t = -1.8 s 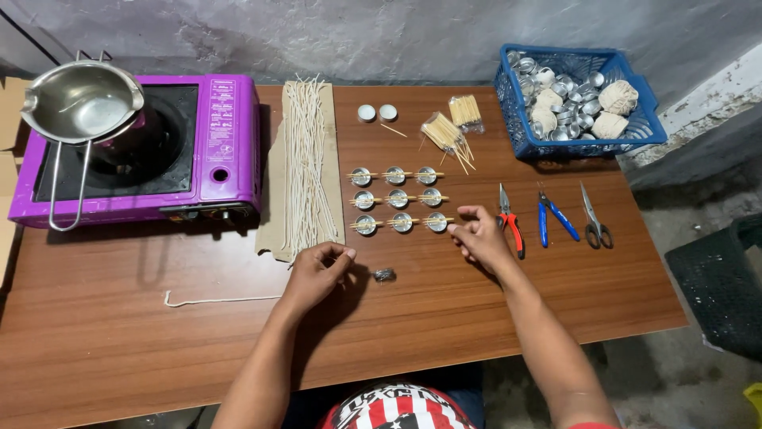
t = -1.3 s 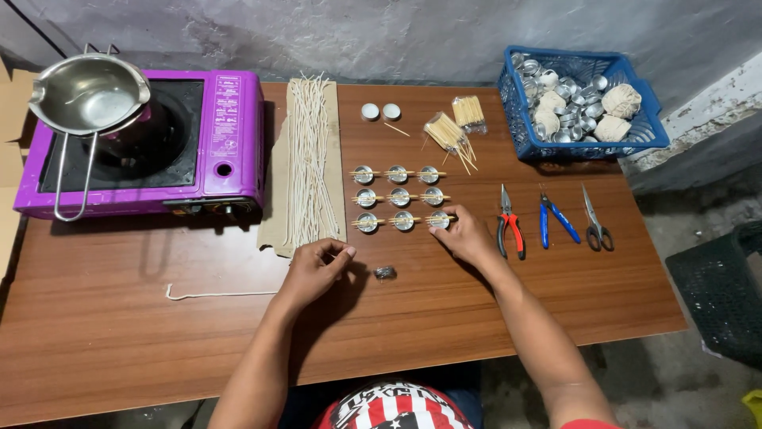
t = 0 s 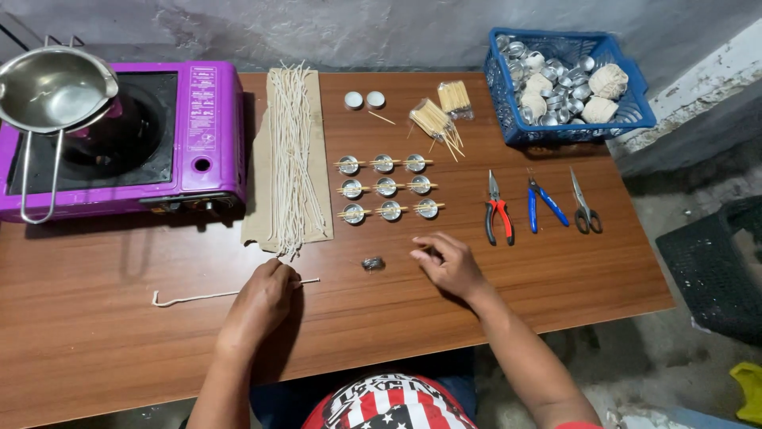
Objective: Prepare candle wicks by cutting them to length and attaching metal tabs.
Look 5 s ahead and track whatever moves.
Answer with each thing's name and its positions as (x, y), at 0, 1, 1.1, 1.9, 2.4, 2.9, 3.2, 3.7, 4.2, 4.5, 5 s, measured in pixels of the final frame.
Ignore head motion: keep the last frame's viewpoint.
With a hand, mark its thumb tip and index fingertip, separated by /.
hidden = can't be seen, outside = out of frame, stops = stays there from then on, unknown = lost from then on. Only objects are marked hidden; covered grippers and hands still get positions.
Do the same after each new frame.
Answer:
black-handled scissors: (582, 205) (582, 210) (582, 209) (454, 237) (376, 298) (365, 306) (353, 302) (335, 293) stops
long white wick string: (229, 293) (254, 291) (252, 292) (252, 287) (253, 286) (250, 287) (241, 287) (242, 285) (245, 292) (247, 293) (250, 299)
left hand: (295, 286)/(294, 282) (322, 272)/(318, 275) (322, 271)/(318, 271) (321, 273)/(318, 267) (323, 268)/(319, 267) (320, 265)/(316, 265) (311, 262)/(308, 265) (315, 265)/(310, 268) (317, 268)/(314, 273) (318, 271)/(315, 276) (320, 277)/(319, 274)
right hand: (415, 254)/(414, 242) (580, 224)/(587, 213) (576, 221)/(581, 218) (448, 272)/(451, 242) (380, 325)/(375, 297) (367, 330)/(362, 310) (357, 325)/(354, 311) (338, 313)/(336, 307) stops

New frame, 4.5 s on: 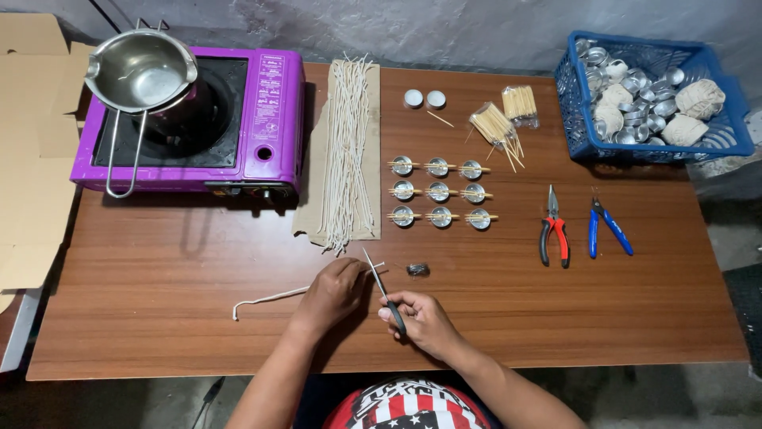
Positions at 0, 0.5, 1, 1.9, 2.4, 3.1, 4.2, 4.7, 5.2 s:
black-handled scissors: (386, 296) (386, 296) (388, 299) (464, 272) (669, 223) (658, 226) stops
long white wick string: (301, 290) (302, 294) (301, 295) (275, 270) stops
small dark bundle of fasteners: (418, 269) (418, 269) (418, 269) (418, 269) (418, 269) (418, 269) (417, 272) (438, 269) (468, 265)
left hand: (367, 272)/(363, 277) (367, 278)/(367, 275) (366, 277)/(368, 273) (345, 278)/(347, 273) (328, 250)/(321, 250) (354, 245)/(348, 238) (352, 248)/(353, 240) stops
right hand: (382, 314)/(378, 304) (382, 313)/(378, 306) (380, 312)/(379, 304) (457, 309)/(456, 274) (668, 240)/(670, 226) (670, 243)/(665, 237) (416, 284)/(413, 264) (441, 276)/(436, 264) (476, 281)/(480, 258)

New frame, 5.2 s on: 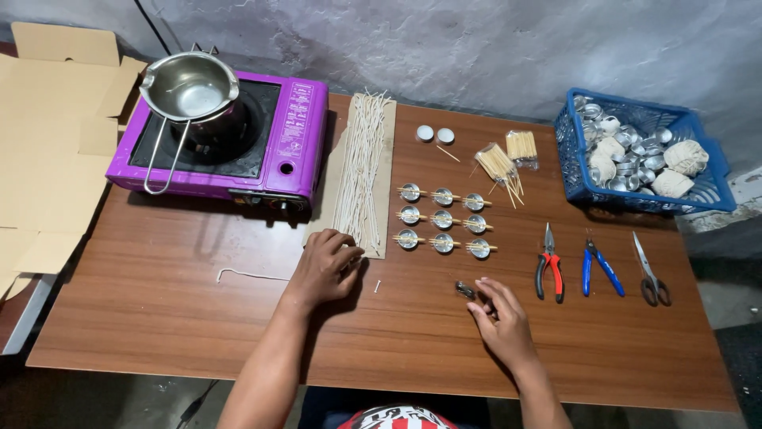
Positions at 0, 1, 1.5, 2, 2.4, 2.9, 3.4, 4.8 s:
left hand: (361, 262)/(361, 253) (382, 288)/(389, 287) (371, 274)/(379, 263) (377, 274)/(378, 260) (376, 273)/(377, 260) (374, 271)/(377, 257) (373, 272)/(377, 257) (366, 269)/(370, 257)
right hand: (472, 306)/(477, 284) (519, 276)/(514, 268) (516, 199)/(521, 198) (527, 209)/(526, 215) (525, 209)/(529, 215) (502, 193)/(512, 200) (515, 199)/(513, 206) (508, 185)/(509, 185)

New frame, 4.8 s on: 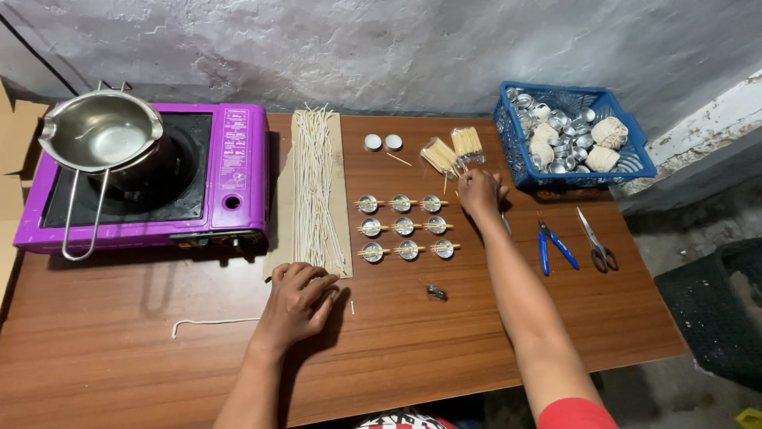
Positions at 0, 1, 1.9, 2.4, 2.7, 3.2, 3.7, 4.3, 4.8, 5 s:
pair of wooden toothpicks: hidden (461, 205) (386, 277) (383, 273) (379, 273) (380, 272) (376, 270) (383, 275) (388, 287) (387, 290)
left hand: (335, 294)/(337, 281) (336, 291)/(337, 279) (385, 273)/(380, 268) (384, 272)/(380, 267) (378, 269)/(375, 264) (378, 270)/(366, 254) (372, 265)/(360, 254) (366, 270)/(366, 258) (378, 290)/(382, 288) (378, 294)/(379, 293)
right hand: (460, 182)/(461, 182) (463, 213)/(466, 216) (392, 290)/(389, 282) (389, 280)/(384, 267) (387, 282)/(384, 277) (387, 281)/(384, 273) (386, 281)/(383, 273) (398, 278)/(397, 275) (395, 293)/(392, 287) (392, 297)/(388, 291)

